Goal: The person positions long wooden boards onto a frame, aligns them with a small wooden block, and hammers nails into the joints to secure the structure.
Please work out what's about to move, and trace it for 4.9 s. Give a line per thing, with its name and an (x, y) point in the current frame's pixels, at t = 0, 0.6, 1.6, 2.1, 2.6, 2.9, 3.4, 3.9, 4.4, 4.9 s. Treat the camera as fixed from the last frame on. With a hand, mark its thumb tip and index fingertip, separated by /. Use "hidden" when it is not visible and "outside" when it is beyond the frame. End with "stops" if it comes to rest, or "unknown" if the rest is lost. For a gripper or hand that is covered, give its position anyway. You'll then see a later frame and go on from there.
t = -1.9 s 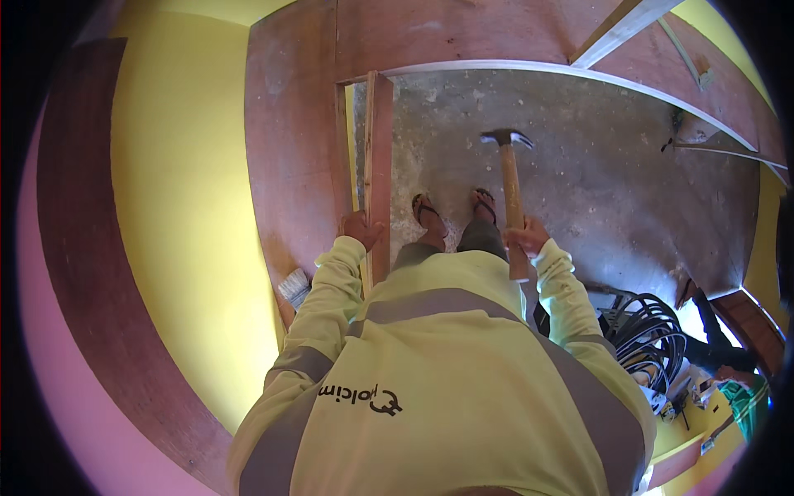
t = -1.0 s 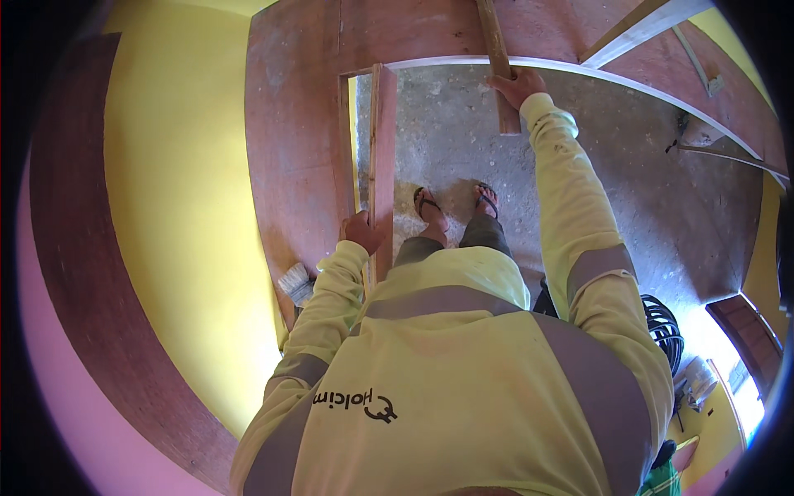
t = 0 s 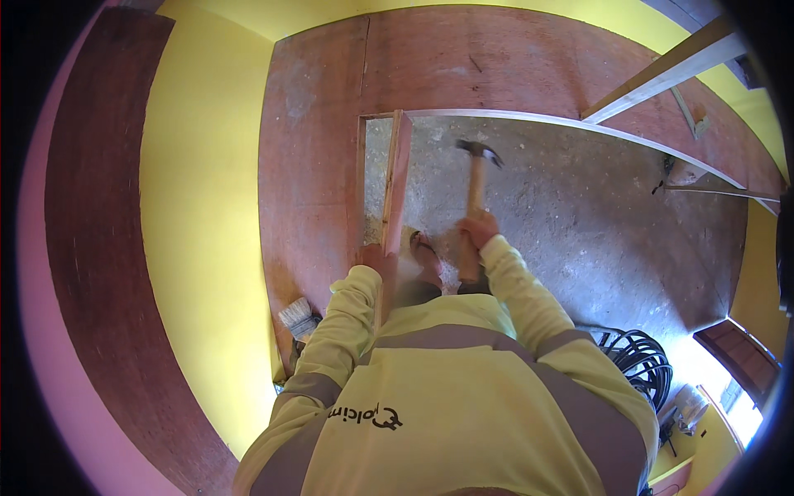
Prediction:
claw hammer with wooden handle: (475, 202) (432, 194) (438, 192) (434, 196) (402, 192) (466, 185) (438, 183) (404, 178) (376, 176) (401, 183)
long reddish wooden board: (387, 260) (381, 265) (373, 266) (371, 267) (369, 293) stops
left hand: (396, 254)/(380, 257) (389, 258)/(374, 260) (377, 259)/(363, 263) (376, 261)/(361, 263) (412, 209)/(393, 207) (453, 207)/(435, 193) (431, 200)/(415, 198) (419, 196)/(407, 200) (393, 178)/(387, 184) (411, 190)/(399, 192)
right hand: (460, 226)/(463, 224) (432, 222)/(438, 217) (430, 221)/(435, 220) (418, 221)/(424, 221) (382, 251)/(394, 228) (438, 255)/(438, 251) (480, 255)/(482, 258) (507, 247)/(508, 253) (523, 242)/(525, 252) (524, 241)/(526, 250)

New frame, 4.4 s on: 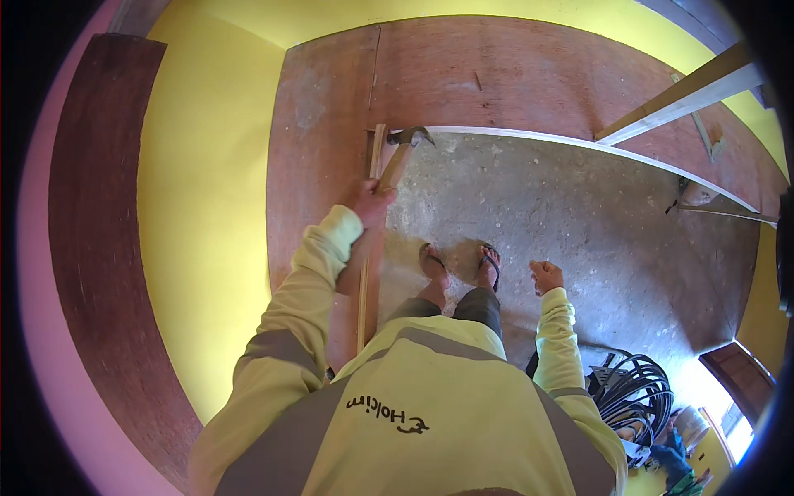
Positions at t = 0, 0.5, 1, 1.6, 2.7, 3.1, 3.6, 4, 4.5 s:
claw hammer with wooden handle: (385, 188) (410, 197) (437, 213) (414, 200) (445, 205) (433, 199) (391, 189) (392, 195) (384, 197)
left hand: (402, 192)/(396, 197) (420, 206)/(408, 206) (438, 223)/(426, 219) (426, 216)/(417, 213) (428, 210)/(421, 207) (419, 205)/(416, 199) (418, 207)/(414, 202) (417, 204)/(415, 196) (395, 193)/(396, 180)

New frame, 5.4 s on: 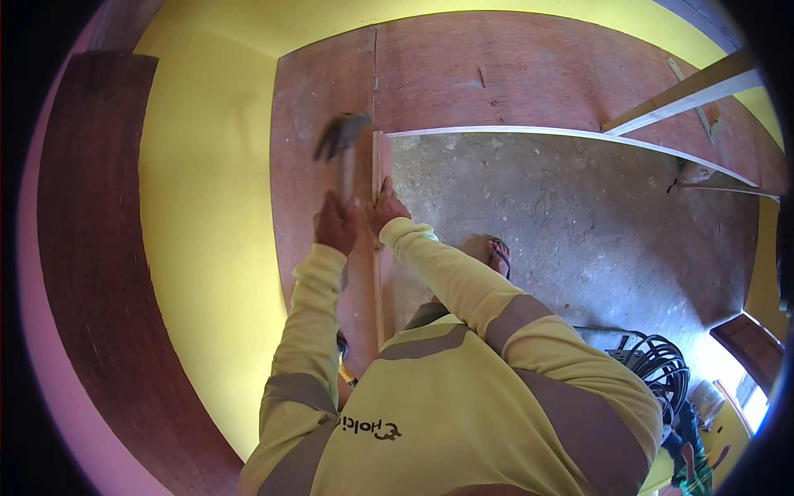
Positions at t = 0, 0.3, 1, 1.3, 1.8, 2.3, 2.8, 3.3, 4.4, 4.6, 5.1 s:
claw hammer with wooden handle: (345, 192) (351, 188) (361, 186) (359, 191) (463, 216) (469, 215) (477, 209) (469, 214) (420, 204) (421, 225) (346, 204)
long reddish wooden board: (385, 304) (384, 304) (379, 306) (373, 313) (382, 287) (382, 287) (382, 287) (382, 287) (382, 287) (382, 287) (375, 327)
left hand: (357, 201)/(344, 199) (363, 199)/(349, 195) (365, 199)/(351, 192) (369, 215)/(353, 208) (459, 244)/(452, 227) (477, 238)/(462, 224) (480, 233)/(467, 214) (470, 230)/(461, 220) (429, 213)/(423, 208) (432, 242)/(426, 226) (360, 217)/(350, 207)
right hand: (369, 201)/(393, 178) (371, 201)/(396, 177) (371, 204)/(397, 181) (384, 205)/(402, 182) (569, 266)/(570, 262) (543, 239)/(543, 240) (518, 255)/(518, 259) (549, 277)/(549, 274) (562, 266)/(561, 261) (535, 255)/(534, 255) (375, 216)/(380, 201)

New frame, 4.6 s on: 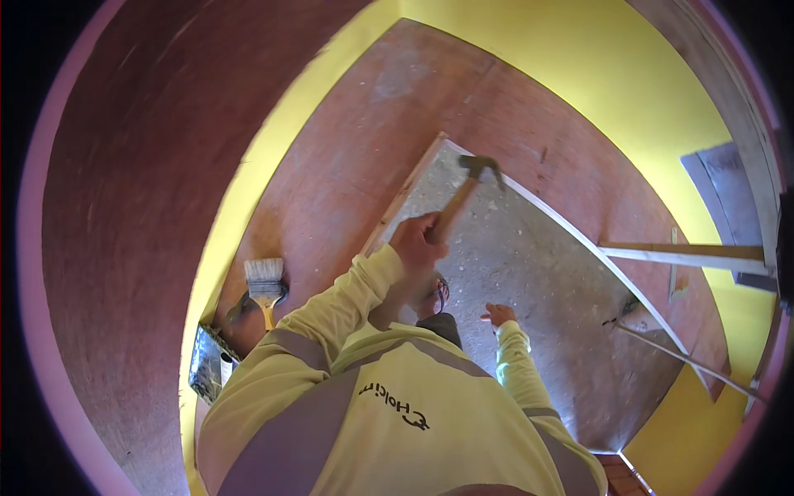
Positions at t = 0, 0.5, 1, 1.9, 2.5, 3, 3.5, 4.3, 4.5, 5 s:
claw hammer with wooden handle: (442, 226) (412, 167) (406, 162) (454, 213) (437, 206) (491, 222) (523, 191) (459, 156) (432, 215) (428, 267)
long reddish wooden board: (372, 242) (337, 285) (339, 288) (353, 291) stops
left hand: (443, 245)/(443, 229) (416, 185)/(412, 172) (411, 173)/(401, 166) (447, 228)/(438, 215) (445, 215)/(429, 207) (480, 230)/(503, 206) (508, 188)/(532, 194) (445, 163)/(463, 158) (430, 228)/(429, 211) (427, 282)/(419, 267)
right hand: (486, 309)/(484, 308) (389, 195)/(398, 185) (395, 197)/(415, 190) (470, 312)/(472, 311) (478, 324)/(476, 322) (458, 274)/(456, 267) (455, 322)/(454, 316) (462, 330)/(460, 329) (471, 324)/(468, 324) (461, 222)/(457, 223)

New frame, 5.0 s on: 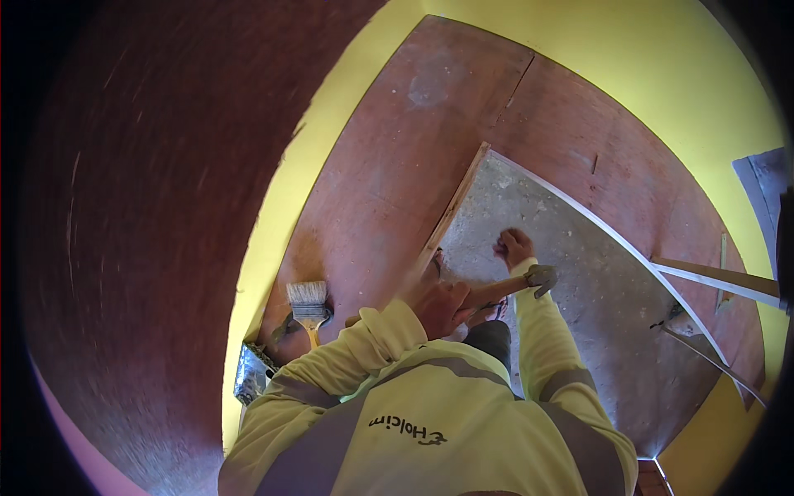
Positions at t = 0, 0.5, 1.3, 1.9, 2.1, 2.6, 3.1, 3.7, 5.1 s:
claw hammer with wooden handle: (471, 296) (456, 186) (506, 160) (564, 194) (521, 173) (530, 175) (549, 192) (603, 227) (541, 190)
long reddish wooden board: (422, 263) (422, 263) (422, 263) (438, 309) (426, 309) stops
left hand: (470, 312)/(462, 297) (441, 208)/(446, 177) (500, 167)/(523, 163) (552, 200)/(578, 198) (519, 183)/(537, 179) (525, 185)/(540, 180) (541, 195)/(566, 197) (588, 225)/(620, 228) (535, 201)/(546, 185)
right hand: (506, 234)/(502, 235) (476, 162)/(474, 158) (465, 162)/(463, 158) (454, 182)/(465, 184) (421, 207)/(454, 197) stops

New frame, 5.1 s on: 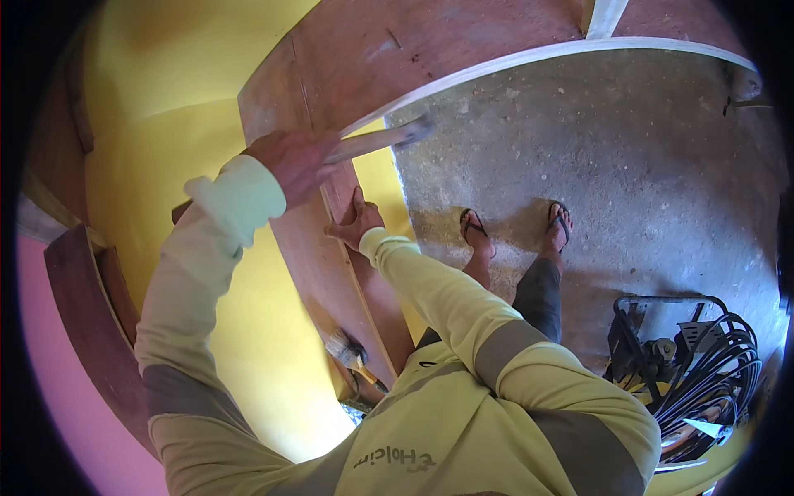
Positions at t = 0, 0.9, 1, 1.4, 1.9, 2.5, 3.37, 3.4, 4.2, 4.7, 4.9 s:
claw hammer with wooden handle: (325, 155) (318, 165) (318, 196) (366, 341) (409, 383) (480, 437) (509, 446) (510, 448) (522, 484) outside outside
long reddish wooden board: (390, 322) (382, 320) (375, 329) (472, 348) (472, 348) (472, 348) (433, 371) (433, 371) (461, 403) (449, 405) (450, 408)
left hand: (327, 171)/(331, 142) (308, 188)/(307, 163) (315, 217)/(304, 193) (385, 365)/(380, 373) (423, 395)/(426, 392) (484, 435)/(499, 430) (496, 446)/(504, 441) (499, 449)/(505, 443) (512, 484)/(516, 482) outside outside
right hand: (331, 234)/(365, 190) (333, 234)/(367, 188) (351, 229)/(378, 181) (396, 44)/(404, 22) (414, 42)/(410, 24) (344, 174)/(344, 166) (416, 377)/(397, 377) (418, 377)/(398, 378) (456, 489)/(446, 489) (465, 480)/(454, 477) (461, 478)/(453, 476)

